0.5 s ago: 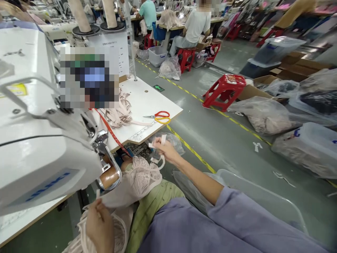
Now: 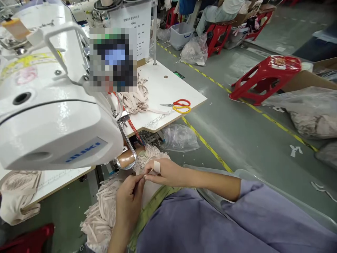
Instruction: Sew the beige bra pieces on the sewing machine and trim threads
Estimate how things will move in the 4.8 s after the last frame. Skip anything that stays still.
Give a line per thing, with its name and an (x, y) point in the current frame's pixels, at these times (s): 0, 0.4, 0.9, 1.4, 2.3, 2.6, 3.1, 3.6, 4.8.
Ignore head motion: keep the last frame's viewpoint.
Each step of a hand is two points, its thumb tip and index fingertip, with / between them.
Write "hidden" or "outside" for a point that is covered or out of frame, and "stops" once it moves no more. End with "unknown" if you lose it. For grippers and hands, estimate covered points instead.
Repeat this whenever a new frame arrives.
beige lace bra: (149, 172) (149, 174) (149, 178) (149, 168) (148, 162) (147, 162) (146, 179) (146, 179) (135, 174)
beige bra strap: (156, 167) (153, 165) (149, 181) (154, 196) (153, 182) (152, 172) (146, 161) (147, 158) hidden
left hand: (142, 180)/(146, 178) (142, 181)/(144, 188) (135, 186)/(138, 185) (136, 189)/(139, 189) (133, 184)/(136, 184) (133, 181)/(136, 177) (136, 181)/(137, 177) (136, 178)/(139, 176) (120, 171)/(125, 161)
right hand: (147, 178)/(145, 176) (147, 183)/(147, 182) (148, 193)/(145, 193) (146, 198)/(145, 197) (142, 186)/(138, 190) (140, 182)/(138, 185) (140, 169)/(138, 173) (144, 175)/(142, 176) (128, 156)/(136, 158)

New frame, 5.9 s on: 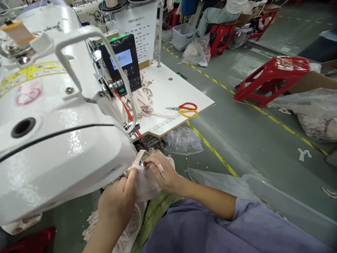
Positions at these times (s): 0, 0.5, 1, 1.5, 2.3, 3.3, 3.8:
beige lace bra: (147, 184) (151, 183) (152, 177) (152, 174) (151, 173) (154, 201) (137, 219)
beige bra strap: (160, 168) (158, 162) (147, 149) (143, 147) (145, 148) (164, 181) (140, 186)
left hand: (128, 183)/(133, 171) (133, 182)/(134, 169) (135, 181)/(133, 168) (133, 179)/(132, 167) (136, 181)/(131, 166) (141, 201)/(147, 200) (119, 217)/(124, 221)
right hand: (152, 167)/(146, 162) (144, 167)/(134, 155) (140, 160)/(130, 158) (139, 158)/(127, 155) (139, 157)/(126, 152) (150, 192)/(153, 195) (125, 192)/(120, 199)

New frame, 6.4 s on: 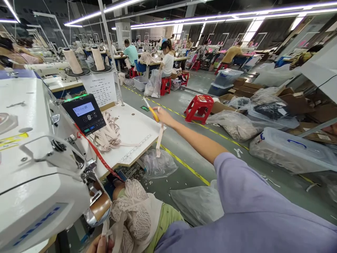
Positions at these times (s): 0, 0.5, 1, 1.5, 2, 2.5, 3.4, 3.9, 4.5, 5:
beige lace bra: hidden hidden (127, 217) (119, 235) (118, 242) (117, 238) (122, 227) (129, 221) (131, 219) (125, 222)
red and yellow scissors: hidden (133, 106) (136, 106) (134, 227) (138, 228) (132, 236) (139, 233) (157, 141) (149, 134) (149, 134)
beige bra strap: hidden (137, 121) (130, 134) stops

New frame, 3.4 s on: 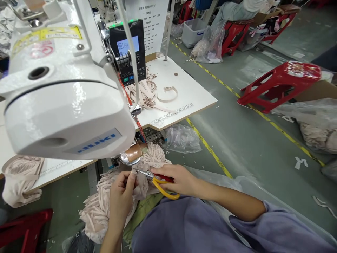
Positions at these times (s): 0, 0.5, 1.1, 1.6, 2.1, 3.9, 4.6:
beige lace bra: (147, 172) (153, 171) (156, 170) (155, 170) (148, 155) (143, 161) (146, 156)
red and yellow scissors: (159, 181) (198, 110) (191, 98) stops
left hand: (134, 174)/(135, 181) (123, 174)/(121, 170) (138, 173)/(135, 182) (138, 162)/(141, 166) (133, 162)/(131, 155) (127, 166)/(124, 157) (130, 164)/(130, 157)
right hand: (159, 187)/(150, 171) (202, 110)/(205, 107) (163, 161)/(158, 154) (142, 147)/(143, 146) (129, 135)/(131, 134) (127, 136)/(124, 136) (132, 133)/(132, 133)

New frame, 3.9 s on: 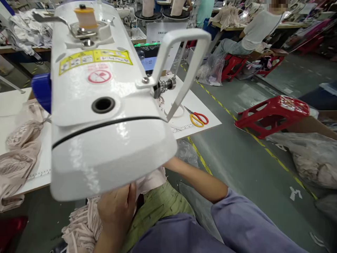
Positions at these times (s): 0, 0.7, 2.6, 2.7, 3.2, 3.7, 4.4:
beige lace bra: (151, 180) (154, 174) (156, 179) (168, 184) (163, 194) (163, 217) (158, 212)
beige bra strap: (179, 112) (179, 112) (179, 112) (179, 112) (178, 111) (158, 197) (151, 188)
left hand: (131, 182)/(129, 172) (135, 181)/(136, 173) unknown
right hand: (136, 150)/(133, 148) (141, 147)/(141, 146) (181, 188)/(176, 186) (176, 195)/(170, 191) (181, 104)/(178, 106) (170, 208)/(166, 209) (156, 190)/(155, 200)

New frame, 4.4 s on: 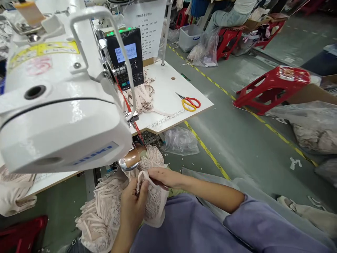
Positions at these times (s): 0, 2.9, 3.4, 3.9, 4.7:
beige lace bra: (152, 193) (147, 179) (146, 176) (146, 172) (144, 168)
left hand: (145, 181)/(145, 192) (129, 163)/(129, 157) unknown
right hand: (148, 175)/(150, 184) (128, 140)/(127, 140) unknown

